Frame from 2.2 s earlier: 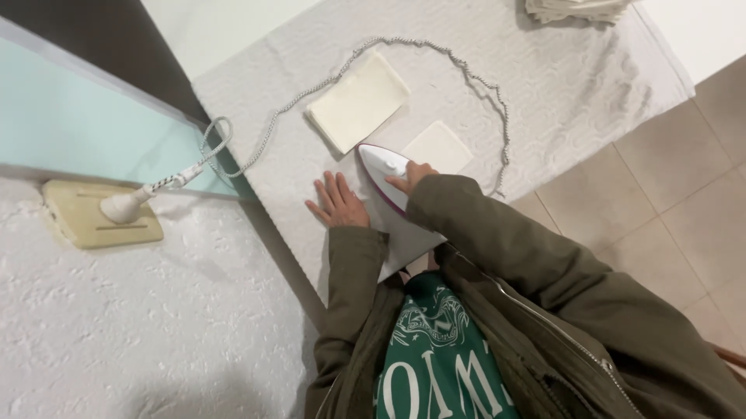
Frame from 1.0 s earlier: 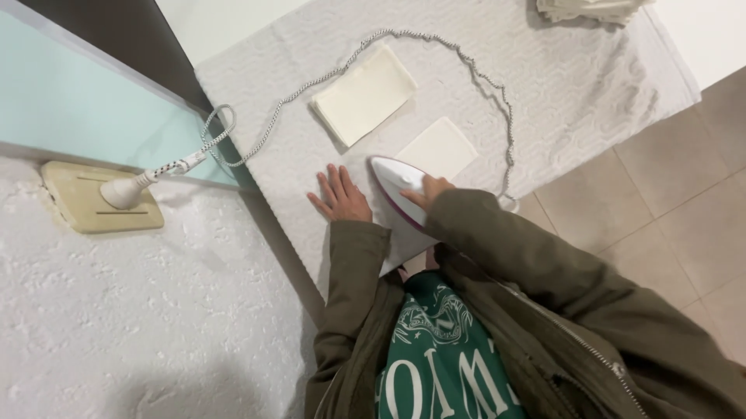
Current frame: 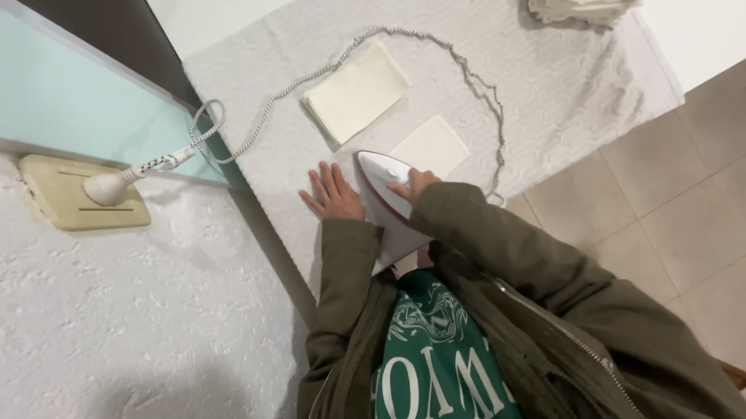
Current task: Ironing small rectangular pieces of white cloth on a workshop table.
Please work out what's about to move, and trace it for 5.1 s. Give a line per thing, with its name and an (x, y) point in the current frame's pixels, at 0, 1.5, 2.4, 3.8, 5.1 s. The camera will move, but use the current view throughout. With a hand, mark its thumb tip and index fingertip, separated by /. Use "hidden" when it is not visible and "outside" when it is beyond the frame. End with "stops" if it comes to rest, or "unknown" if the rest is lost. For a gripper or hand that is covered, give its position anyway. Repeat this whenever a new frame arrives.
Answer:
white and purple iron: (390, 184) (419, 172) (459, 136) (508, 126) (508, 126)
rectangular white cloth piece: (425, 150) (425, 150) (425, 150) (387, 77) (355, 86)
left hand: (347, 187)/(333, 167) (391, 189)/(376, 163) (394, 190)/(378, 163) (331, 112)/(320, 97) (334, 126)/(317, 101)
right hand: (391, 190)/(414, 186) (417, 166)/(442, 167) (455, 123)/(477, 133) (412, 62)/(409, 47) (569, 17)/(575, 7)

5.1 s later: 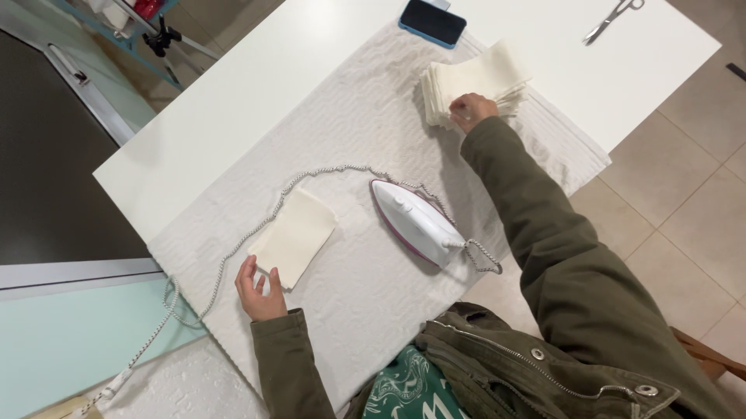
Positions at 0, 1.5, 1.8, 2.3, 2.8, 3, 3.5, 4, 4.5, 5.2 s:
white and purple iron: (417, 223) (403, 211) (399, 206) (381, 256) (382, 267) (372, 272) (358, 279) (352, 282) (352, 283) (348, 294)
rectangular white cloth piece: (480, 78) (369, 275) (363, 287) (364, 296) (359, 298) (355, 304) (367, 270) stops
left hand: (276, 272)/(254, 257) (351, 281)/(354, 264) (336, 308)/(341, 299) (331, 308)/(329, 308) (332, 308)/(326, 310) (329, 309)/(326, 314) (345, 330)/(344, 323) (298, 348)/(293, 337) (338, 323)/(335, 320) (315, 325)/(295, 309)
right hand: (451, 115)/(453, 107) (415, 221)/(417, 195) (392, 202)/(407, 193) (381, 257)/(399, 246) (376, 266)/(390, 252) (371, 276)/(385, 262) (358, 285)/(373, 270) (352, 289)/(367, 272) (352, 289)/(367, 275) (345, 300)/(361, 284)

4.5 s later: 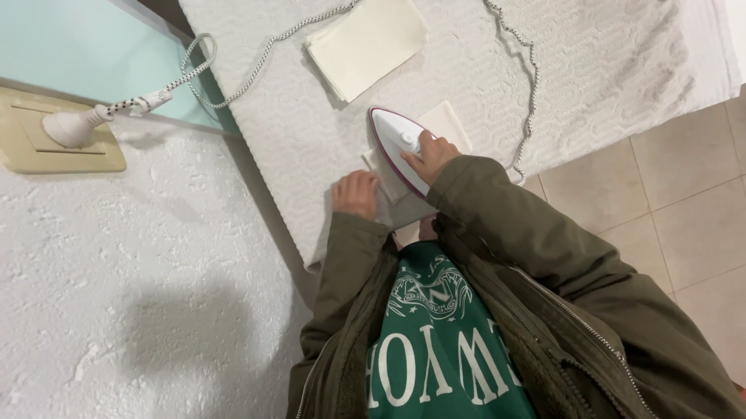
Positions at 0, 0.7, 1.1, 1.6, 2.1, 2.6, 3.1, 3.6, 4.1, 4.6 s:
white and purple iron: (402, 149) (391, 160) (396, 171) (379, 155) (389, 169) (385, 161) (392, 172) stops
left hand: (376, 183)/(375, 178) (350, 176)/(336, 151) (348, 173)/(336, 150) (348, 179)/(334, 155) (351, 178)/(337, 153) stops
right hand: (404, 154)/(423, 146) (390, 162)/(411, 154) (395, 169)/(415, 158) (382, 159)/(406, 150) (390, 169)/(415, 161) (385, 163)/(411, 155) (392, 169)/(415, 159) (389, 167)/(414, 160) (388, 166)/(412, 156) (393, 169)/(417, 161)

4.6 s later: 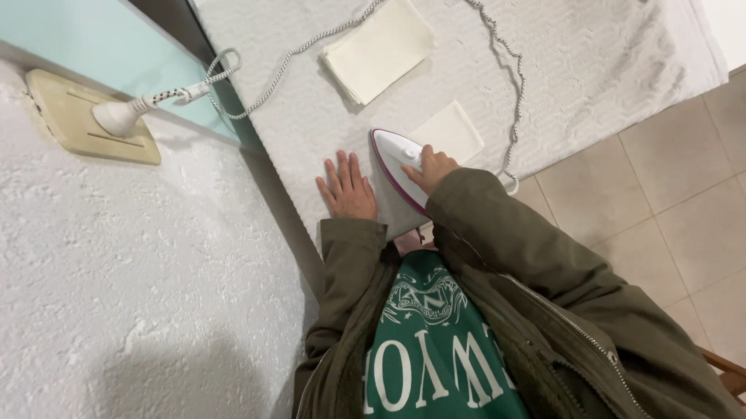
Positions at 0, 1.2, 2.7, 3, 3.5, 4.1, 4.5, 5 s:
white and purple iron: (403, 168) (403, 168) (429, 150) (436, 145) (441, 140) (459, 142) (466, 142) (469, 135)
left hand: (366, 182)/(352, 156) (365, 183)/(351, 159) (403, 194)/(383, 165) stops
right hand: (404, 168)/(426, 160) (406, 166)/(429, 160) (424, 142)/(447, 137) (430, 141)/(452, 136) (435, 138)/(456, 135) (449, 133)/(470, 133) (454, 131)/(476, 131) (459, 125)/(481, 126)

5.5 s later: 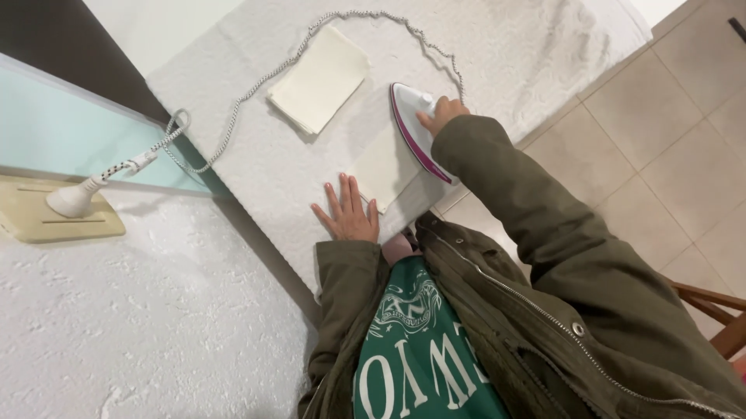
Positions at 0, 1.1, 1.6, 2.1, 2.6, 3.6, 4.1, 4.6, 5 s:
white and purple iron: (421, 127) (509, 85) (509, 85) (509, 85) (464, 117) (391, 146) (379, 163) (377, 171) (373, 169)
rectangular white cloth piece: (389, 166) (389, 166) (394, 139) (409, 135) stops
left hand: (375, 204)/(351, 180) (374, 179)/(354, 160) (362, 155)/(353, 153) (360, 211)/(365, 206) (345, 177)/(327, 165) (360, 206)/(335, 183) stops
right hand: (421, 121)/(443, 121) (447, 93)/(452, 70) (417, 105)/(419, 92) (446, 131)/(439, 132) (461, 115)/(475, 113) (391, 144)/(412, 140) (376, 160)/(397, 152) (377, 170)/(398, 161) (371, 169)/(394, 161)

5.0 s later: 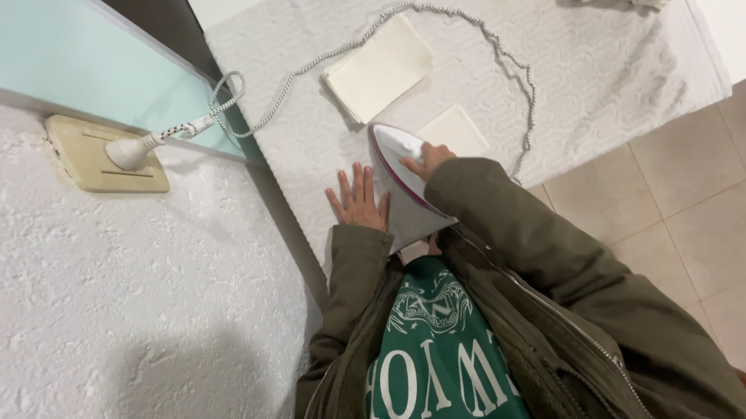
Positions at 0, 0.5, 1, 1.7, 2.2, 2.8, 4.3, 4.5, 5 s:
left hand: (387, 195)/(366, 168) (386, 194)/(362, 168) (335, 104)/(318, 94) (328, 78)/(321, 84) (330, 78)/(323, 79) (355, 163)/(344, 146) (377, 185)/(359, 159) stops

